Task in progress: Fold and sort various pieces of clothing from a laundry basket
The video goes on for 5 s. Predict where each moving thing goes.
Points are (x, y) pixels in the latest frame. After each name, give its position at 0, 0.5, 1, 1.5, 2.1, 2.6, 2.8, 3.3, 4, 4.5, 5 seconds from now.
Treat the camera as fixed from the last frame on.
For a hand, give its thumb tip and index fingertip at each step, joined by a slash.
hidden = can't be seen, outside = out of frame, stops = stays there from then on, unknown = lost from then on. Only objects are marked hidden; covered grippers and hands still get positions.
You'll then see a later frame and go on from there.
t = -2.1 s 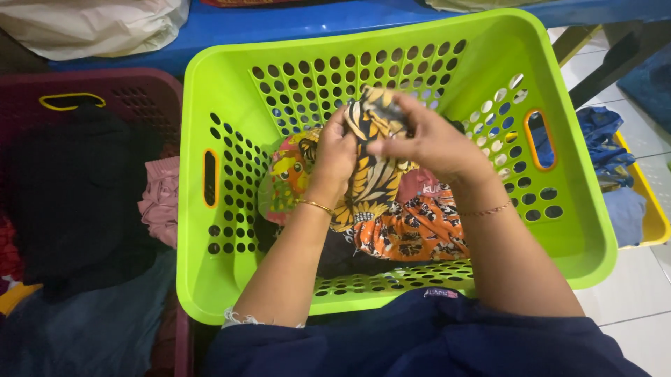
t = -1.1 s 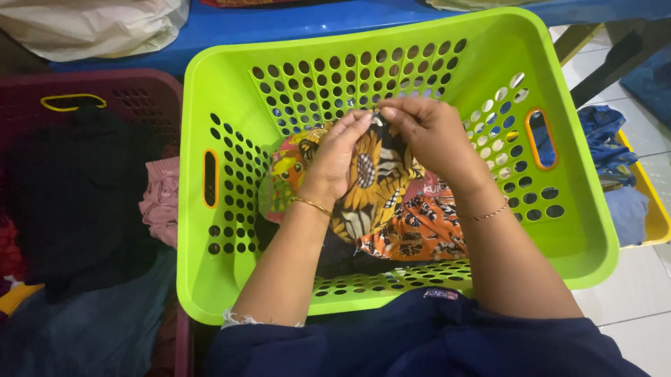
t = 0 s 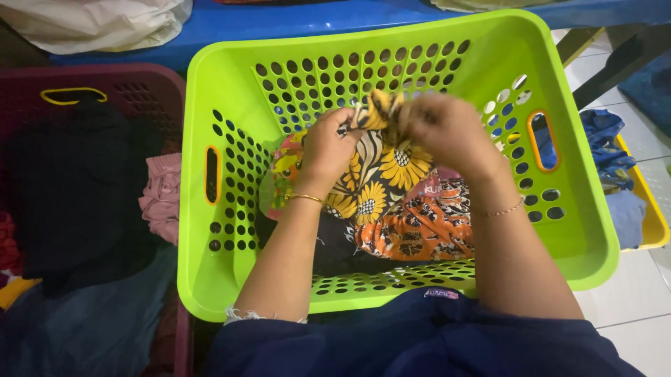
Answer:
black and yellow sunflower-print garment: (377, 162) (375, 173) (387, 149) (402, 136) (390, 141) (397, 152) (403, 146) (379, 136) (368, 161) (385, 155) (366, 158)
left hand: (366, 135)/(363, 122) (371, 144)/(384, 125) (362, 135)/(355, 132) (371, 174)/(343, 107) (328, 110)/(327, 89) (369, 133)/(362, 93) (341, 114)/(347, 109) (308, 84)/(305, 84) (293, 89)/(304, 93) (341, 112)/(325, 100) (351, 100)/(358, 99)
right hand: (406, 125)/(407, 131) (388, 151)/(375, 128) (409, 131)/(414, 72) (433, 97)/(431, 73) (433, 104)/(442, 64) (419, 106)/(411, 83) (435, 86)/(437, 69) (419, 99)/(431, 67) (407, 114)/(400, 112) (446, 77)/(436, 77) (378, 128)/(380, 80)

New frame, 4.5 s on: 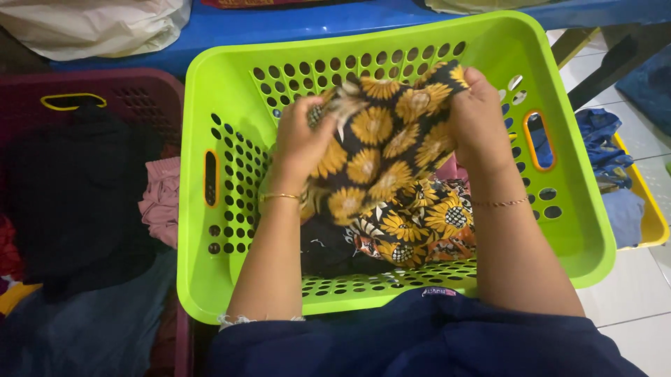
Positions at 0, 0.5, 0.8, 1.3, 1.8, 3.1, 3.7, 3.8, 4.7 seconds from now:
black and yellow sunflower-print garment: (383, 157) (363, 160) (362, 156) (393, 153) (390, 168) (376, 171) (383, 164) (378, 166) (370, 174)
left hand: (339, 114)/(323, 103) (348, 102)/(356, 102) (299, 88)/(323, 88) (361, 111)/(322, 79) (374, 129)/(389, 118) (322, 128)/(331, 111) (314, 112)/(307, 99) (300, 114)/(294, 97) (244, 88)/(263, 97)
right hand: (442, 79)/(432, 79) (375, 130)/(377, 83) (399, 125)/(397, 114) (443, 85)/(443, 60) (424, 100)/(437, 55) (429, 108)/(421, 103) (446, 74)/(440, 64) (450, 68)/(442, 62) (438, 116)/(440, 95)

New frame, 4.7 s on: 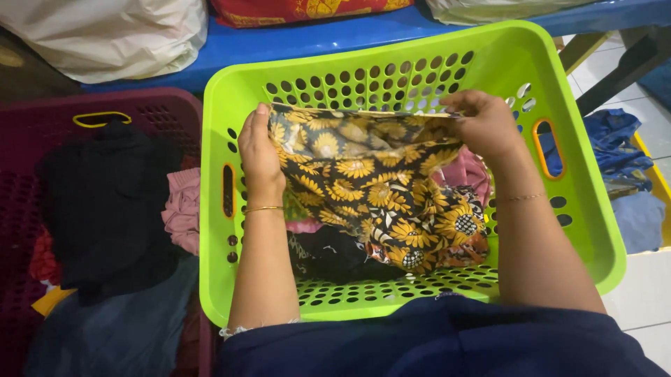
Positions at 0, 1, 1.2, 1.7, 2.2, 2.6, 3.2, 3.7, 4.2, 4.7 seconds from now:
black and yellow sunflower-print garment: (375, 183) (383, 174) (377, 177) (360, 178) (372, 166) (401, 184) (385, 183) (392, 179) (395, 191) (407, 205)
left hand: (254, 105)/(272, 112) (270, 108)/(296, 116) (239, 113)/(269, 112) (242, 108)/(254, 100) (264, 114)/(280, 112) (334, 146)/(326, 144) (301, 116)/(304, 120) (275, 113)/(287, 126) (347, 124)/(352, 134) (346, 125)/(376, 121)
right hand: (441, 125)/(442, 105) (467, 83)/(473, 71) (431, 120)/(434, 126) (406, 175)/(407, 165) (484, 76)/(486, 86) (498, 67)/(486, 82) (401, 148)/(412, 130) (444, 105)/(446, 114) (387, 118)/(384, 131) (378, 162)/(381, 110)

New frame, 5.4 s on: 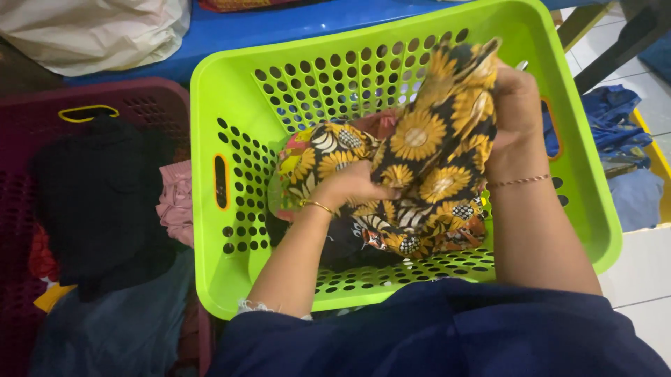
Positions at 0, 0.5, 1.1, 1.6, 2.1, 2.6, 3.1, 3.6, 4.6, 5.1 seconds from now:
black and yellow sunflower-print garment: (428, 157) (348, 143) (400, 142) (401, 155) (388, 139) (394, 141) (370, 107) (341, 147) (352, 155) (416, 141)
left hand: (395, 200)/(388, 184) (300, 80)/(326, 59) (334, 78)/(356, 70) (373, 131)/(380, 117) (359, 87)/(374, 62) (368, 124)/(366, 96) (345, 129)/(397, 130) (343, 150)/(371, 161) (325, 120)/(353, 132) (376, 184)/(369, 153)
right hand: (473, 80)/(465, 57) (402, 114)/(406, 60) (446, 85)/(419, 73) (434, 61)/(414, 77) (431, 60)/(410, 64) (418, 85)/(451, 52) (394, 92)/(400, 14) (421, 198)/(403, 173) (374, 169)/(353, 103) (392, 207)/(384, 172)

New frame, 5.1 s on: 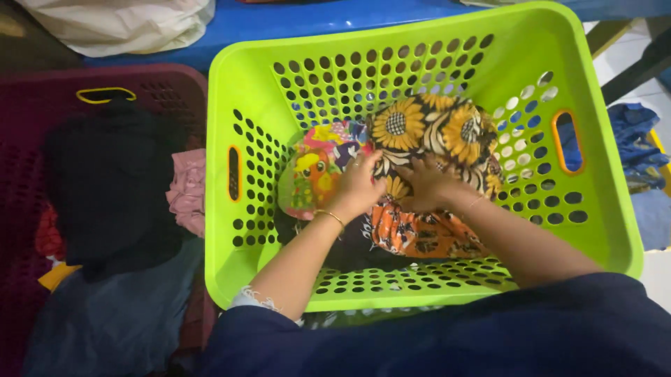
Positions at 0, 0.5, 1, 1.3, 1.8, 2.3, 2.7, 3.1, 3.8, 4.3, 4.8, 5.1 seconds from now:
black and yellow sunflower-print garment: (432, 141) (435, 144) (442, 140) (437, 141) (423, 158) stops
black garment: (113, 186) (113, 186) (113, 186) (113, 186) (113, 186) (113, 186) (88, 186) (87, 190) (70, 206) (150, 124) (260, 101) (314, 108)
left hand: (388, 184)/(383, 151) (418, 180)/(404, 154) (416, 181)/(401, 152) (413, 180)/(394, 155) (310, 179)/(311, 151) (134, 227)/(117, 213) (162, 261)/(105, 235) (111, 270)/(107, 257) outside (100, 144)/(112, 138) (261, 123)/(197, 94) (348, 125)/(305, 94)
right hand: (402, 207)/(396, 171) (410, 151)/(417, 129) (408, 150)/(420, 130) (408, 149)/(419, 128) (378, 142)/(386, 137) (162, 202)/(144, 188) (150, 219)/(139, 212) (129, 216)/(131, 214) (77, 209)/(81, 185) (173, 115)/(170, 114) (336, 77)/(329, 76) (426, 62)/(418, 62)

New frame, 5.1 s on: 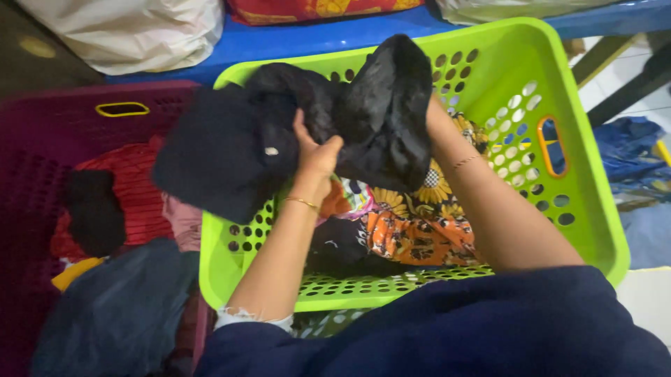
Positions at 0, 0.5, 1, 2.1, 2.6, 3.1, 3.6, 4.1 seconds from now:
black garment: (309, 124) (392, 119) (378, 120) (378, 135) (378, 115) (378, 124) (396, 104) (419, 96)
left hand: (340, 141)/(300, 111) (364, 126)/(336, 116) (415, 165)/(385, 138) (382, 143)/(385, 128) (344, 111)/(347, 91) (347, 113)/(357, 110) (360, 180)/(327, 113) (334, 157)/(351, 112)
right hand: (413, 81)/(407, 81) (434, 76)/(439, 85) (406, 88)/(413, 96) (404, 120)/(412, 121) (412, 74)/(413, 85) (419, 78)/(416, 94) (462, 60)/(427, 60) (493, 19)/(434, 27)

